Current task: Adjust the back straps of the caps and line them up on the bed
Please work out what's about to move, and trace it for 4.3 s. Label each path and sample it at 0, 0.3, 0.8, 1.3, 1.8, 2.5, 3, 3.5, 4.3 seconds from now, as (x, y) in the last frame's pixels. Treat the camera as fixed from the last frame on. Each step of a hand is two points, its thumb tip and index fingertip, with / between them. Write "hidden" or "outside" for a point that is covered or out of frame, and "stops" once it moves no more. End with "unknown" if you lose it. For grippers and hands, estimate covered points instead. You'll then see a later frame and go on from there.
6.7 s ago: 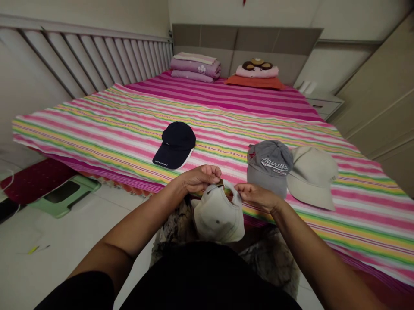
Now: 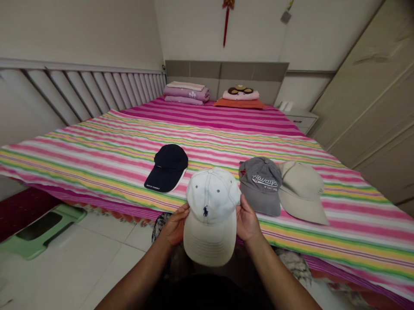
white cap with polo logo: (211, 214) (212, 216) (217, 188) (224, 174) stops
navy baseball cap: (168, 167) (168, 167) (168, 167) (168, 167) (168, 167) (168, 167) (168, 167) (168, 168) (161, 146)
left hand: (191, 213)/(196, 199) (193, 218)/(196, 205) (200, 191)/(203, 178) (211, 178)/(210, 173) (210, 182)/(210, 177) (217, 197)/(211, 184) (183, 194)/(183, 194) (157, 186)/(155, 191) (155, 173)/(152, 172)
right hand: (239, 192)/(223, 190) (239, 197)/(225, 194) (230, 218)/(226, 216) (232, 195)/(235, 198) (231, 197)/(234, 202) (232, 199)/(231, 205) (213, 216)/(217, 227) (212, 227)/(215, 237) (208, 232)/(212, 241)

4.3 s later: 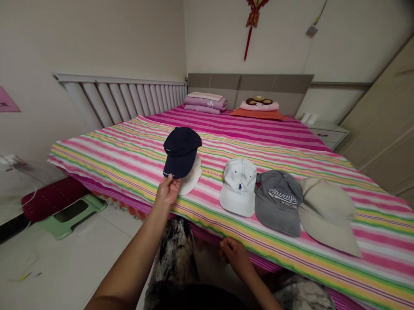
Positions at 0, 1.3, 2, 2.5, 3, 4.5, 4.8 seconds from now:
navy baseball cap: (181, 151) (238, 231) (242, 242) (242, 253) (238, 258) (227, 260) (226, 257)
left hand: (173, 175)/(171, 173) (196, 204)/(211, 207) (202, 206)/(209, 203) (212, 211)/(218, 209) (220, 213)/(221, 210) (239, 235)/(238, 223) (228, 215)/(228, 212)
right hand: (219, 240)/(222, 251) (282, 237)/(261, 221) (284, 254)/(277, 238) (288, 262)/(281, 258) (287, 254)/(275, 256) (242, 223)/(243, 232) (248, 221)/(245, 232)

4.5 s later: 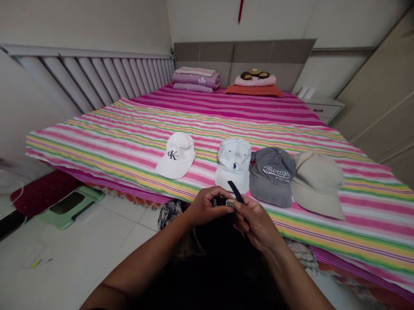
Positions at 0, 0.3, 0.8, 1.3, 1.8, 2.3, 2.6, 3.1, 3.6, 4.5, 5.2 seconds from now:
left hand: (232, 211)/(231, 200) (221, 194)/(222, 191) (219, 192)/(220, 190) (223, 197)/(223, 193) (225, 200)/(225, 194) (225, 202)/(225, 195) (224, 202)/(224, 196) (224, 204)/(224, 196) (225, 206)/(224, 199) (229, 206)/(227, 199) (222, 200)/(223, 196)

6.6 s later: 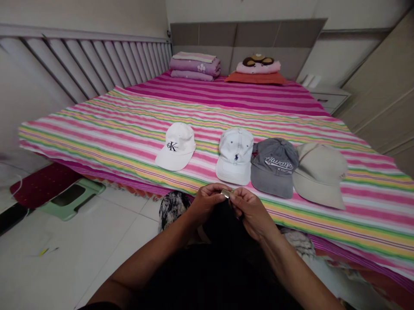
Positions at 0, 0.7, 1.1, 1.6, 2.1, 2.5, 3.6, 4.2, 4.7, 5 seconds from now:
navy baseball cap: (225, 226) (224, 226) (225, 226) (225, 225) (225, 225) (228, 225) (232, 228) stops
left hand: (227, 196)/(228, 189) (228, 199)/(225, 191) (226, 196)/(226, 191) (223, 189)/(226, 192) (226, 195)/(225, 200) (214, 184)/(215, 186) (225, 194)/(221, 198) (224, 202)/(224, 196) (229, 206)/(233, 190) (238, 209)/(241, 188)
right hand: (230, 194)/(235, 199) (231, 198)/(235, 193) (224, 201)/(226, 194) (228, 200)/(228, 199) (229, 202)/(228, 199) (234, 202)/(234, 201) (243, 203)/(245, 210) (237, 203)/(242, 212) (236, 206)/(237, 213) (235, 213)/(232, 211)

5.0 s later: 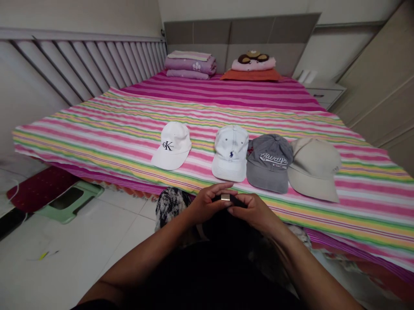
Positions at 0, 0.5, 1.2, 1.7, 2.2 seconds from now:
navy baseball cap: (227, 225) (228, 227) (227, 230) (227, 231) (229, 234)
left hand: (231, 204)/(234, 184) (224, 201)/(218, 203) (225, 203)/(219, 203) (224, 203)/(217, 203) (230, 206)/(228, 210)
right hand: (228, 209)/(225, 208) (232, 208)/(237, 211) (229, 208)/(225, 201) (232, 209)/(226, 204) (238, 202)/(232, 209)

